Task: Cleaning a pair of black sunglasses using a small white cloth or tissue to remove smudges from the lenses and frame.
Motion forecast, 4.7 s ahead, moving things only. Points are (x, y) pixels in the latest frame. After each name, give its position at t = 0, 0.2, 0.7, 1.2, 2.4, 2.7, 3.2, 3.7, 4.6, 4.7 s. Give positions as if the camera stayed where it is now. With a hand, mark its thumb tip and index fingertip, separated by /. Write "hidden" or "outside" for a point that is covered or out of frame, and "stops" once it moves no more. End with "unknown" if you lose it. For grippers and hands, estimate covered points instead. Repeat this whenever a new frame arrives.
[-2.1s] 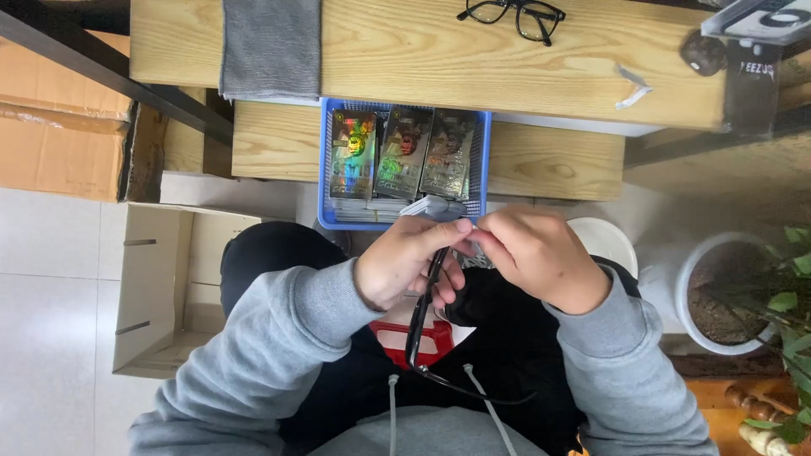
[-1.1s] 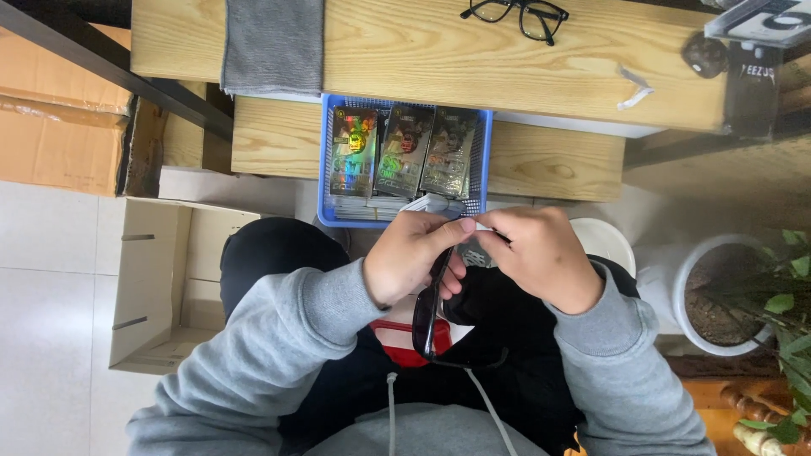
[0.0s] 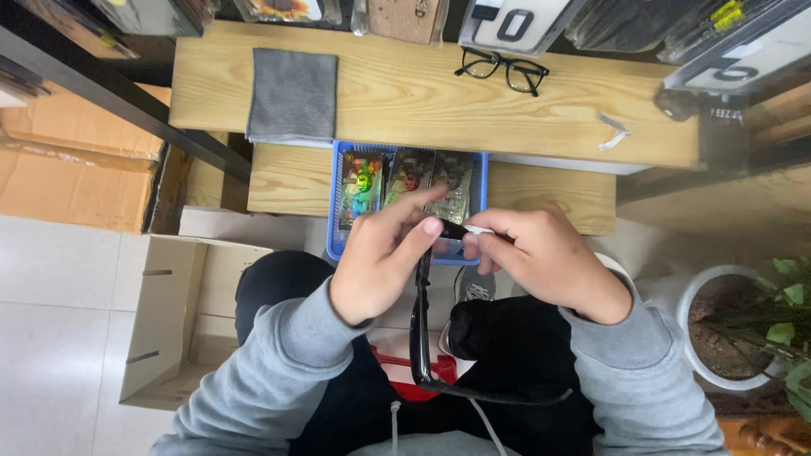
black sunglasses: (422, 304) (450, 333) (516, 407) (434, 453) outside outside outside outside outside outside
small white wipe: (479, 231) (496, 217) (575, 235) outside (768, 362) (558, 329) (535, 324) (569, 308) (687, 315) (648, 291)
left hand: (434, 222)/(445, 195) (422, 303)/(482, 258) outside/(478, 278) (399, 419)/(447, 331) outside outside outside outside outside outside
right hand: (480, 235)/(466, 250) (480, 230)/(494, 268) (581, 258)/(528, 223) outside outside/(738, 305) (536, 310)/(576, 320) (523, 402)/(560, 319) (602, 313)/(595, 299) (742, 347)/(720, 313) (687, 309)/(680, 293)

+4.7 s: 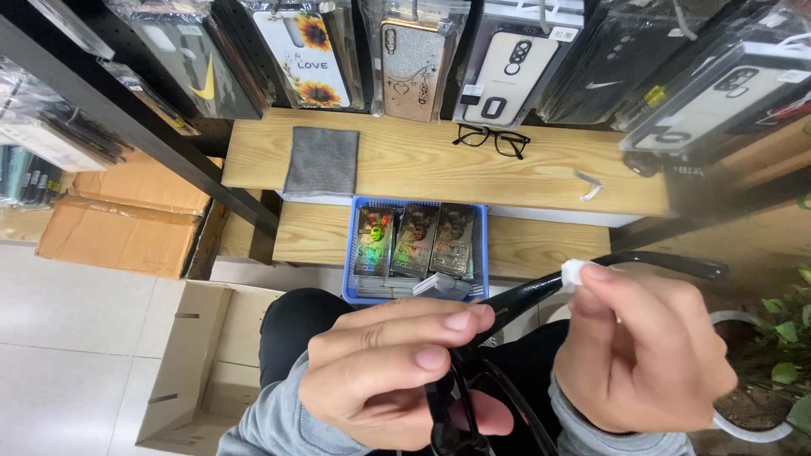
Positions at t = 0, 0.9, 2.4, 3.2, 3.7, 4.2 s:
black sunglasses: (463, 412) (470, 408) (481, 406) (492, 406) (497, 400) (514, 401)
small white wipe: (573, 272) hidden hidden hidden (510, 293) hidden
left hand: (504, 423)/(439, 357) (493, 412)/(441, 337) (497, 390)/(446, 323) (500, 392)/(449, 317) (508, 386)/(457, 308) (505, 393)/(467, 316)
right hand: (596, 281)/(594, 273) (494, 374)/(492, 329) (480, 365)/(498, 308) (501, 372)/(491, 342) (525, 327)/(519, 295) (508, 325)/(485, 283)

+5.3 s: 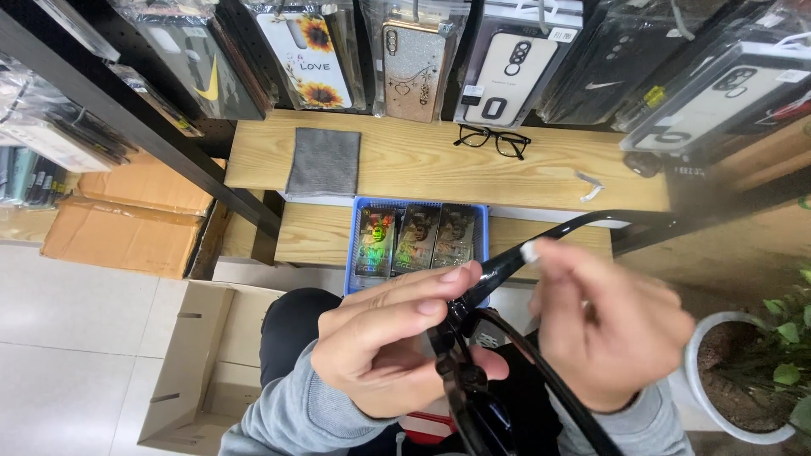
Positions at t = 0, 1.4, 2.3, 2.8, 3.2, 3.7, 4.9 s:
black sunglasses: (471, 393) (471, 389) (429, 345) (406, 343) (419, 345) (427, 339) (437, 350)
small white wipe: (528, 252) (487, 229) (481, 209) (429, 255) (435, 256) (434, 257) (447, 250)
left hand: (502, 377)/(439, 306) (475, 349)/(434, 325) (459, 313)/(446, 244) (450, 286)/(402, 237) (473, 295)/(415, 238) (478, 298)/(415, 238) (486, 322)/(431, 259)
right hand: (560, 249)/(542, 240) (509, 228)/(493, 229) (498, 210)/(491, 209) (443, 256)/(437, 253) (453, 254)/(446, 246) (455, 253)/(444, 250) (462, 253)/(457, 247)

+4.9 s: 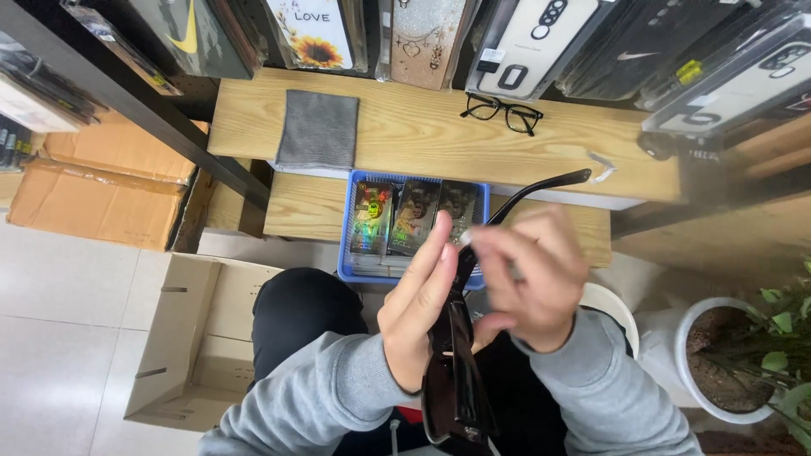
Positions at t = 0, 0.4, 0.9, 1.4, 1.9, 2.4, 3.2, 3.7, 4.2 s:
black sunglasses: (454, 348) (458, 381) (448, 316) (468, 378) (466, 380) (466, 344) (436, 342) (406, 323) (466, 244)
small white wipe: (465, 237) (513, 213) (467, 225) (516, 206) (557, 192) (583, 213) (448, 264) (476, 278) (540, 219)
left hand: (506, 317)/(451, 249) (518, 343)/(468, 284) (487, 284)/(456, 229) (493, 314)/(496, 306) (490, 319)/(492, 314) (483, 298)/(484, 290) (469, 294)/(433, 233) (453, 296)/(422, 244) (470, 272)/(452, 254)
right hand: (482, 241)/(476, 234) (531, 215)/(524, 212) (477, 226)/(476, 220) (526, 203)/(533, 202) (574, 187)/(574, 189) (606, 223)/(612, 213) (462, 261)/(455, 259) (492, 267)/(484, 267) (546, 210)/(549, 216)

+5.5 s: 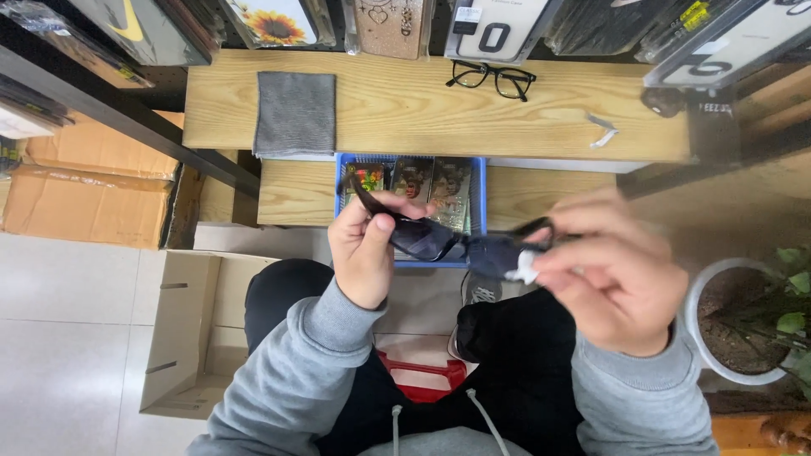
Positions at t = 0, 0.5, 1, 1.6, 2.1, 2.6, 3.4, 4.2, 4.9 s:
black sunglasses: (464, 247) (427, 339) (443, 345) (460, 366) (471, 361) (458, 368) (453, 376) (469, 377) (462, 377)
small white wipe: (525, 266) (462, 251) (440, 258) (421, 296) (430, 283) (440, 269) (440, 278) (445, 265) (440, 281)
left hand: (386, 214)/(404, 204) (417, 233)/(458, 254) (420, 237)/(459, 263) (438, 246)/(452, 302) (447, 248)/(459, 299) (430, 243)/(449, 297) (431, 254)/(421, 298) (434, 251)/(425, 293) (461, 257)/(442, 301)
right hand: (540, 273)/(542, 265) (473, 237)/(471, 232) (443, 253)/(447, 253) (437, 297)/(433, 289) (448, 278)/(435, 281) (443, 276)/(436, 267) (445, 286)/(439, 279) (439, 285)/(439, 266) (443, 292)/(439, 288)

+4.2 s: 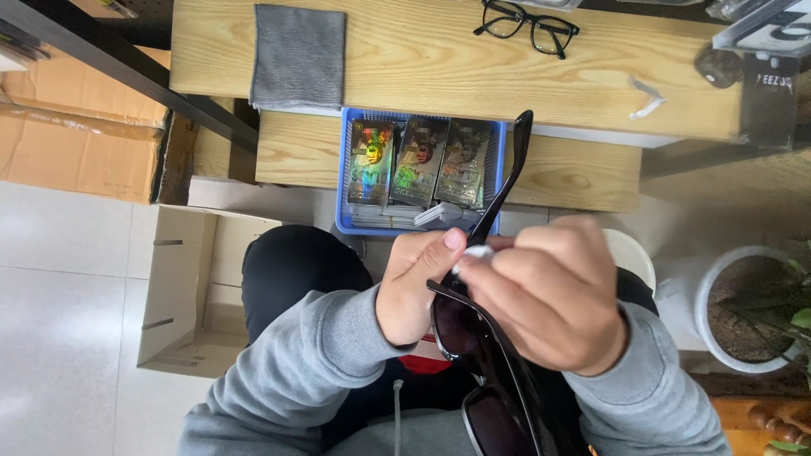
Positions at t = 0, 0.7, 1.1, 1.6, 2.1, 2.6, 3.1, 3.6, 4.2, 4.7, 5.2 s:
black sunglasses: (488, 376) (480, 375) (487, 361) (493, 359) (492, 381) (493, 390) (493, 392) (507, 383) (511, 376) (519, 377) (498, 278)
small white wipe: (474, 256) (465, 272) (467, 258) (481, 248) (508, 222) (526, 227) (512, 235) (549, 215) (565, 198) (593, 201) (608, 169)
left hand: (456, 234)/(442, 279) (486, 242)/(460, 289) (449, 224)/(497, 240) (457, 231)/(443, 271) (477, 254)/(491, 315) (488, 267)/(516, 294) (492, 260)/(509, 309) (504, 266)/(529, 293) (504, 262)/(520, 287) (507, 267)/(520, 295) (476, 249)/(476, 251)
right hand: (466, 279)/(466, 256) (469, 286)/(462, 279) (470, 281)/(464, 261) (477, 262)/(478, 252) (526, 219)/(508, 224) (545, 222)/(525, 226) (521, 233)/(511, 234) (556, 218)/(560, 213) (565, 214)/(578, 205) (592, 216)/(608, 209) (616, 180)/(625, 169)

